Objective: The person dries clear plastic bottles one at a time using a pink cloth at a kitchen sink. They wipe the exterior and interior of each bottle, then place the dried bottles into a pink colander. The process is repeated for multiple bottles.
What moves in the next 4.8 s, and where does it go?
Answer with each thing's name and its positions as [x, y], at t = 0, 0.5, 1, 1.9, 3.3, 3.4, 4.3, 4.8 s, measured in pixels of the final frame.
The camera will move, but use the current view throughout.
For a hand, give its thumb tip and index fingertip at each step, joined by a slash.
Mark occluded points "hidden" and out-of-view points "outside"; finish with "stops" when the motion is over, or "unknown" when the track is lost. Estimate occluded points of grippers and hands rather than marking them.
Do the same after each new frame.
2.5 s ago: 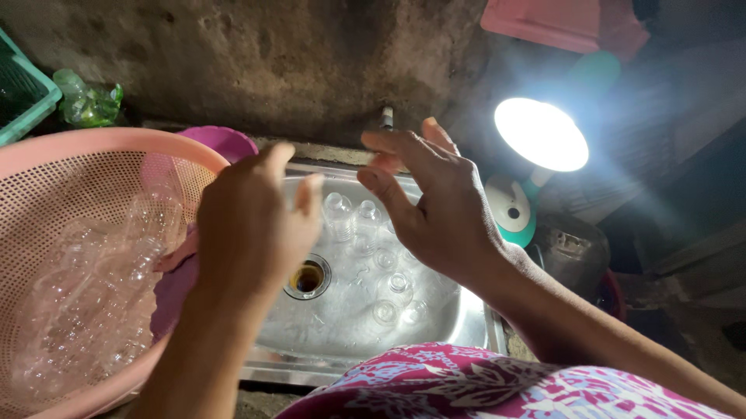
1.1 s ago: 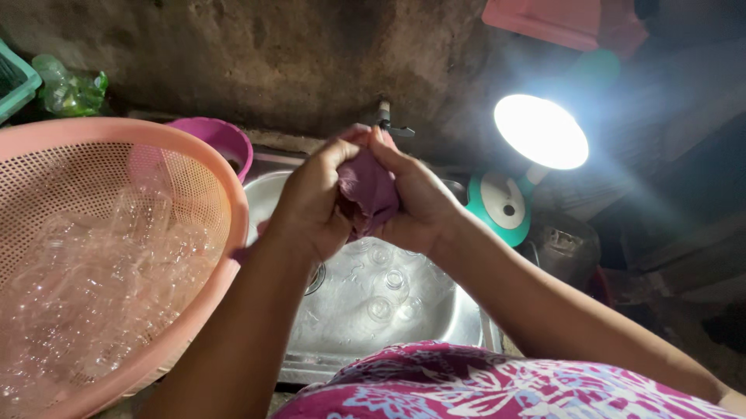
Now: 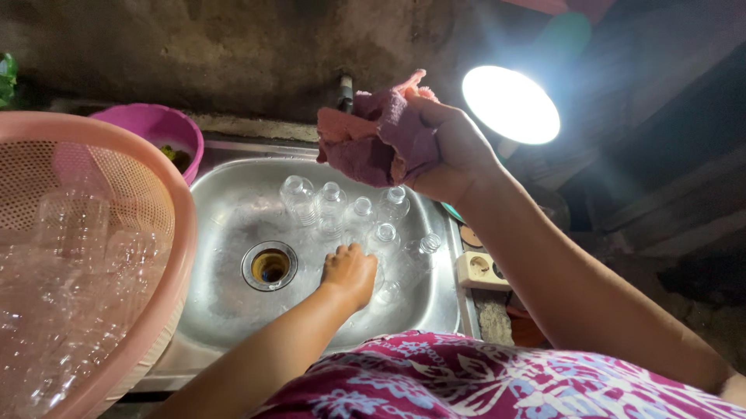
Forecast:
pink and purple cloth: [375, 137] [367, 139] [351, 103] [348, 65] [314, 154] [314, 154] [320, 158] [320, 159]
clear plastic bottle: [350, 274] [333, 268] [279, 171] [275, 139] [318, 184] [320, 184] [327, 186] [327, 187]
left hand: [360, 278]/[364, 272] [339, 236]/[333, 232] [233, 92]/[227, 86] [191, 46]/[202, 63] [266, 77]/[284, 90] [267, 79]/[286, 89] stops
right hand: [412, 100]/[406, 96] [398, 93]/[399, 89] [386, 66]/[367, 67] [361, 79]/[364, 45] [291, 166]/[282, 85] [292, 160]/[284, 83] [300, 142]/[286, 76] [298, 148]/[286, 77]

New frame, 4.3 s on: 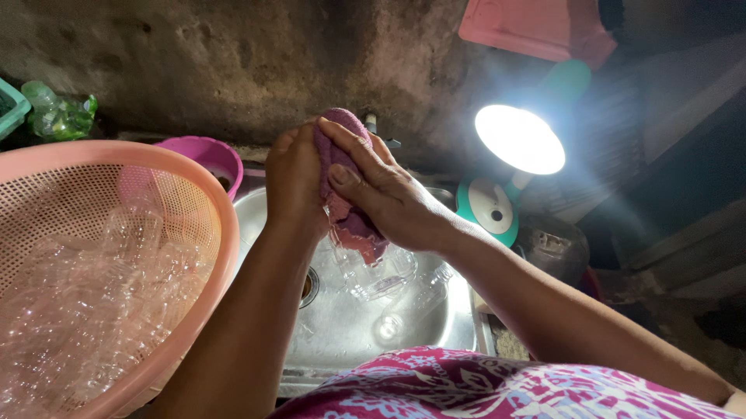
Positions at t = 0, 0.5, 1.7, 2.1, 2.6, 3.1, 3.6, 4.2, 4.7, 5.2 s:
pink and purple cloth: [351, 184] [351, 185] [369, 181] [374, 165] [387, 171] [366, 210] [331, 187] [335, 194] [317, 195] [330, 203]
clear plastic bottle: [352, 212] [352, 213] [358, 187] [360, 177] [363, 177] [342, 198] [334, 193] hidden hidden hidden
left hand: [308, 122]/[323, 127] [309, 121]/[324, 127] [325, 116]/[339, 119] [381, 137]/[350, 147] [360, 134]/[356, 139] [303, 130]/[325, 155] [280, 137]/[334, 138] [300, 137]/[343, 140] [304, 146]/[347, 143] [309, 154]/[350, 150]
right hand: [334, 172]/[324, 120] [332, 177]/[324, 121] [348, 112]/[343, 110] [377, 97]/[368, 110] [381, 98]/[354, 121] [362, 150]/[342, 166] [306, 227]/[329, 133] [350, 193]/[331, 155] [329, 222]/[321, 157] [327, 240]/[322, 174]

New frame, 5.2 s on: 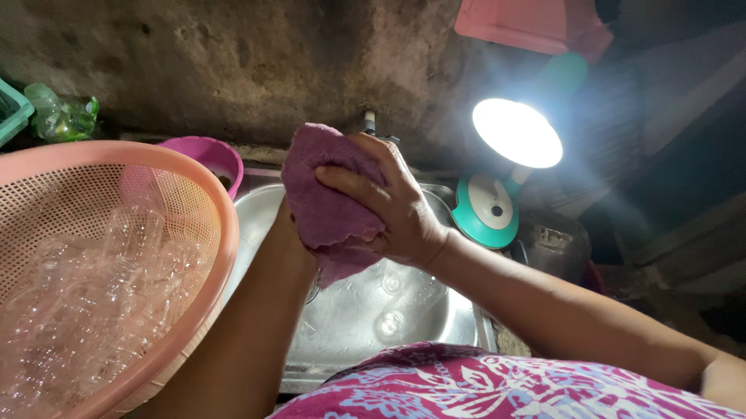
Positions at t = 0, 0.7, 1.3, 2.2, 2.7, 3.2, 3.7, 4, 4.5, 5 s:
pink and purple cloth: [330, 200] [355, 208] [360, 217] [366, 199] [355, 201] [359, 199] [368, 182] [385, 190] [406, 183] [334, 195]
clear plastic bottle: hidden [297, 148] [309, 132] [311, 141] [322, 141] [330, 153] [339, 164] [333, 171] [341, 192] [339, 216]
left hand: [308, 151]/[350, 147] [279, 116]/[251, 161] [311, 109]/[268, 111] [257, 121]/[286, 156] [268, 136]/[316, 151] [322, 130]/[367, 141] [317, 138]/[352, 139] [308, 143]/[337, 142] [303, 142]/[354, 153] [355, 174]/[371, 172]
right hand: [327, 238]/[321, 171] [352, 154]/[357, 150] [365, 149]/[333, 163] [384, 150]/[368, 166] [372, 142]/[362, 147] [333, 168]/[374, 133] [340, 221]/[375, 126] [376, 209]/[382, 154] [402, 149]/[398, 131] [327, 216]/[310, 167]

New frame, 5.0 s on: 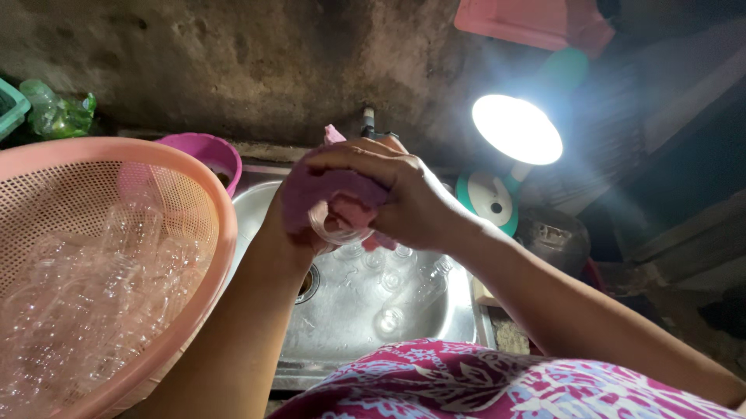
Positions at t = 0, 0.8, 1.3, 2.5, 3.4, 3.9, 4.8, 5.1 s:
pink and purple cloth: [332, 192] [315, 188] [341, 198] [310, 215] [383, 227] [280, 176] [229, 177] [235, 160]
clear plastic bottle: [338, 213] [326, 189] [320, 177] [298, 192] [349, 216] [172, 173] [86, 243] [109, 272]
left hand: [353, 171]/[370, 169] [301, 139]/[351, 142] [287, 164]/[339, 167] [289, 158]/[354, 159] [313, 157]/[334, 163] [155, 79]/[152, 89] [111, 194]/[21, 178] [99, 209]/outside
right hand: [325, 213]/[307, 163] [341, 223]/[305, 189] [360, 233]/[344, 196] [316, 270]/[308, 202] [368, 164]/[345, 151] [270, 112]/[252, 109] [218, 108]/[212, 117] [235, 98]/[222, 102]

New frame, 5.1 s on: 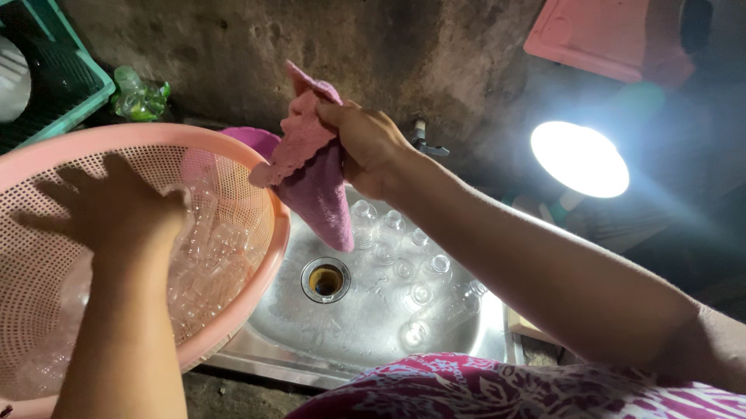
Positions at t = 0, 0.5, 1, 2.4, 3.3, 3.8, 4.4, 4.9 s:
pink and purple cloth: [310, 157] [368, 132] [401, 171] [362, 209] [381, 190] [399, 201] [422, 230] [424, 221]
left hand: [183, 186]/[103, 156] [345, 163]/[333, 150] [329, 84]/[278, 63] [328, 157]/[361, 171] [370, 158]/[363, 161] [396, 178]/[401, 162] [374, 237]/[371, 232] [419, 195]/[431, 203]
right hand: [323, 101]/[307, 103] [405, 72]/[365, 77] [437, 143]/[417, 136] [364, 260]/[356, 199] [411, 189]/[397, 161] [409, 180]/[383, 184] [423, 216]/[415, 207] [427, 206]/[414, 204]

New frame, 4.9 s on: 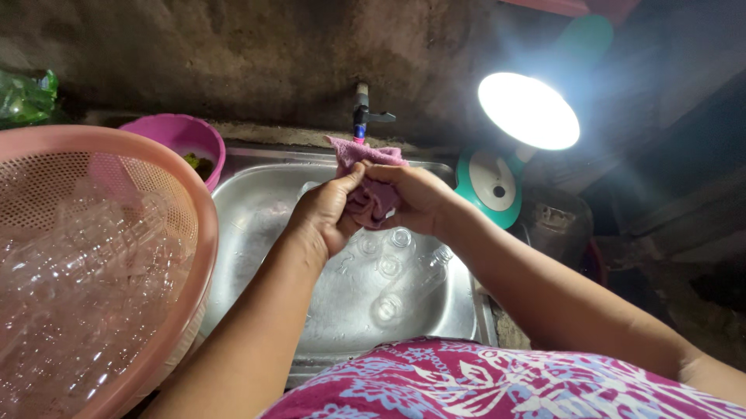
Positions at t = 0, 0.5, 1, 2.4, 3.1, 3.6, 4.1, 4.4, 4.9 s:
pink and purple cloth: [368, 184] [407, 218] [396, 249] [369, 135] [331, 167] [319, 212] [319, 216] [317, 208] [334, 173]
clear plastic bottle: [397, 244] [397, 244] [393, 259] [326, 184] [314, 210] [320, 210] [314, 213] [318, 208] [337, 225]
left hand: [358, 157]/[375, 163] [336, 179]/[332, 181] [343, 188]/[338, 191] [349, 222]/[302, 148] [296, 161]/[303, 186] [303, 150]/[333, 174] [293, 164]/[328, 174] [281, 167]/[334, 170] [308, 173]/[351, 193]
right hand: [368, 168]/[355, 168] [404, 225]/[384, 223] [400, 241]/[389, 254] [365, 133]/[332, 130] [315, 196]/[316, 136] [300, 219]/[297, 185] [292, 245]/[290, 189] [296, 222]/[288, 177] [309, 179]/[319, 142]

